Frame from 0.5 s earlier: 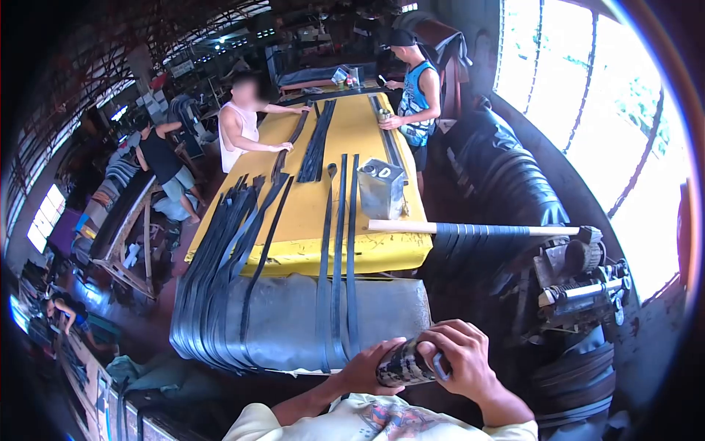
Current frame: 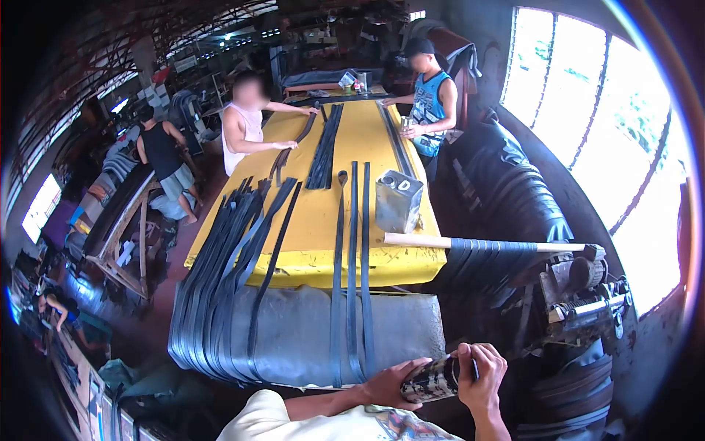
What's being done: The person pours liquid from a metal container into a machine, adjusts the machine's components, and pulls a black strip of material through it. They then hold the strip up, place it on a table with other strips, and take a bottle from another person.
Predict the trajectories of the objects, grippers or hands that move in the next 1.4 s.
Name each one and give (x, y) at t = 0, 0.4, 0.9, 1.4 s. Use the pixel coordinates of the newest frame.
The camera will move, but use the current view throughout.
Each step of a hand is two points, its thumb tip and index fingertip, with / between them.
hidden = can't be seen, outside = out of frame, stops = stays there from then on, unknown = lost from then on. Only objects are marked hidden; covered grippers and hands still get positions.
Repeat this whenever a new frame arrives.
black and white camouflage bottle: (434, 380) (453, 392) outside hidden
left hand: (419, 405)/(429, 359) (429, 412)/(456, 372) unknown
right hand: (463, 349)/(463, 355) (482, 385)/(491, 376) unknown

